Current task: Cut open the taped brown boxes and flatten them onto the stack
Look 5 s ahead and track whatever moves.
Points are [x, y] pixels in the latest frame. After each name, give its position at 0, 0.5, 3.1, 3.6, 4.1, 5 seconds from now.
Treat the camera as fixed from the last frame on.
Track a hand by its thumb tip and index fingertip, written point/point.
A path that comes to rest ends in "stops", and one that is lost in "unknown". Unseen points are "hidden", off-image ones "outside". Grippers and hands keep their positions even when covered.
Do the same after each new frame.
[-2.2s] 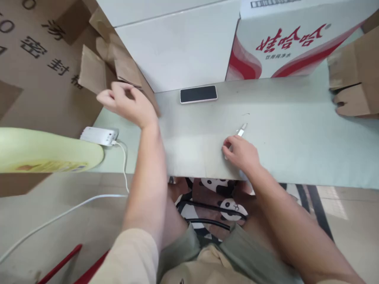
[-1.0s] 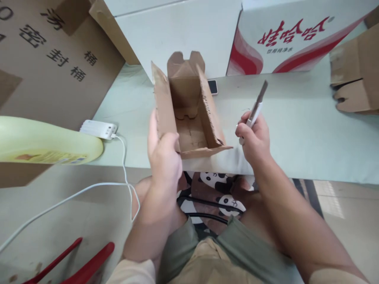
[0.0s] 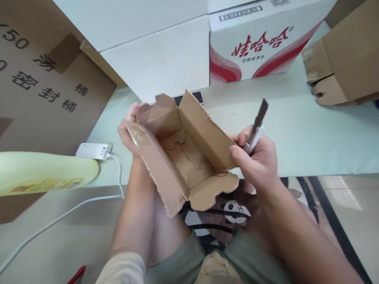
white utility knife: [255, 130] [260, 136] [258, 124] [235, 126] [217, 138] [217, 138]
taped brown cardboard box: [184, 151] [186, 145] hidden hidden [178, 121] hidden
left hand: [121, 116]/[141, 107] [145, 124]/[153, 125] unknown
right hand: [230, 148]/[241, 149] [219, 139]/[231, 145] [259, 121]/[242, 127] [235, 126]/[230, 106] [219, 142]/[209, 121] [218, 145]/[209, 123]

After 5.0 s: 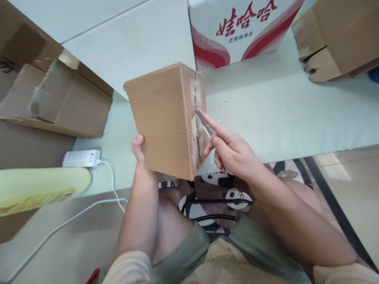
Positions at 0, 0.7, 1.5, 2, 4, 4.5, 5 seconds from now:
white utility knife: [208, 130] [208, 128] [202, 138] [212, 131] [220, 125] [235, 119] [239, 125]
taped brown cardboard box: hidden [174, 125] [166, 118] [158, 105] hidden [197, 122] [175, 114]
right hand: [210, 137]/[199, 115] [210, 138]/[202, 119] [206, 147]/[193, 128] [218, 141]/[201, 121] [215, 137]/[218, 138] [218, 131]/[228, 133] [220, 129]/[228, 145]

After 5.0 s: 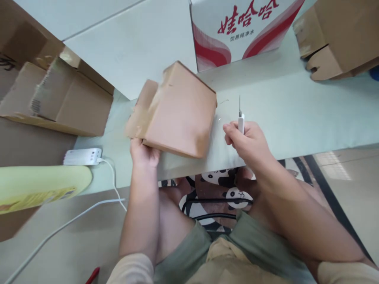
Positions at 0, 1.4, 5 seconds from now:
white utility knife: [241, 122] [242, 127] [255, 118]
taped brown cardboard box: [176, 112] [183, 113] [179, 122]
right hand: [221, 126]/[230, 143] [222, 122]/[216, 135] [237, 116]/[241, 116]

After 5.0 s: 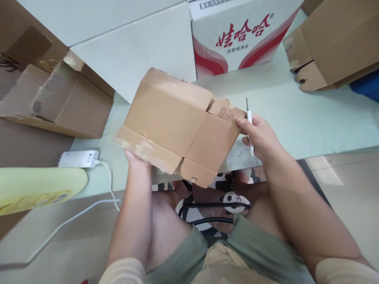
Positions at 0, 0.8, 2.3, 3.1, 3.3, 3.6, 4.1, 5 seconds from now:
white utility knife: [250, 124] [271, 134] [286, 73] [28, 136] [44, 125] [108, 137] [200, 139] [203, 146]
taped brown cardboard box: [179, 126] [195, 103] [323, 51] stops
taped brown cardboard box: [66, 103] [66, 103] [66, 103] [61, 107] [73, 111] [150, 128] [183, 134] [153, 112]
left hand: [114, 125]/[145, 127] [155, 125]/[153, 124] [136, 125]/[142, 128] [45, 162]/[56, 166] [44, 162]/[61, 165] [48, 154]/[58, 148] [88, 123]/[106, 127] [116, 127]/[125, 125]
right hand: [234, 121]/[237, 122] [244, 135]/[253, 134] [267, 76]/[262, 73] [33, 135]/[45, 143] [46, 130]/[58, 136] [111, 139]/[115, 138] [180, 146]/[193, 123] [186, 145]/[175, 134]

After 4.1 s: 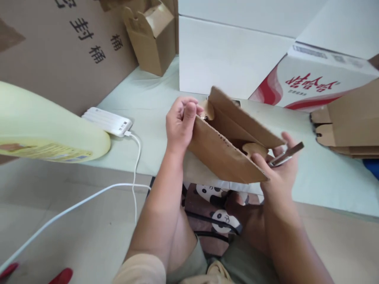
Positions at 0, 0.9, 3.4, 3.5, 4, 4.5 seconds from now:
white utility knife: [283, 157] [286, 165] [266, 160] [261, 151] [269, 148] [275, 150]
taped brown cardboard box: [230, 140] [199, 107] [204, 132] [204, 125] [202, 118] [204, 129]
left hand: [194, 95]/[194, 106] [186, 108]/[188, 109] [218, 129]/[222, 130] [218, 126]/[222, 125] [210, 121]/[214, 117] [211, 128]/[218, 128]
right hand: [252, 154]/[272, 138] [274, 157]/[253, 141] [262, 151]/[261, 162] [260, 153]/[259, 164] [273, 150]/[260, 157] [275, 157]/[271, 136]

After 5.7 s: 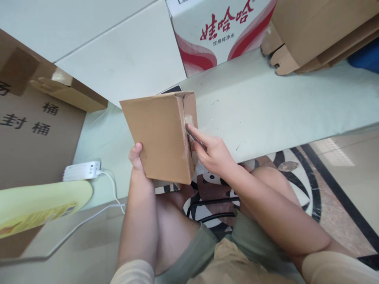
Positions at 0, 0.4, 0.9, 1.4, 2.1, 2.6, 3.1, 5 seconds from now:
white utility knife: [195, 136] [195, 137] [195, 137] [197, 139] [196, 135] [206, 147] [204, 127] [222, 127]
taped brown cardboard box: [162, 136] [160, 136] [159, 135] [160, 135] [141, 117] [166, 115] [175, 133] [175, 115]
left hand: [139, 142]/[153, 133] [138, 142]/[151, 132] [137, 142]/[151, 132] [138, 141]/[153, 130] [117, 137]/[129, 126] unknown
right hand: [195, 142]/[184, 126] [195, 143]/[183, 127] [194, 143]/[183, 128] [196, 144]/[184, 129] [195, 142]/[186, 132] [197, 129]/[189, 124] [196, 130]/[195, 125] [207, 125]/[211, 118]

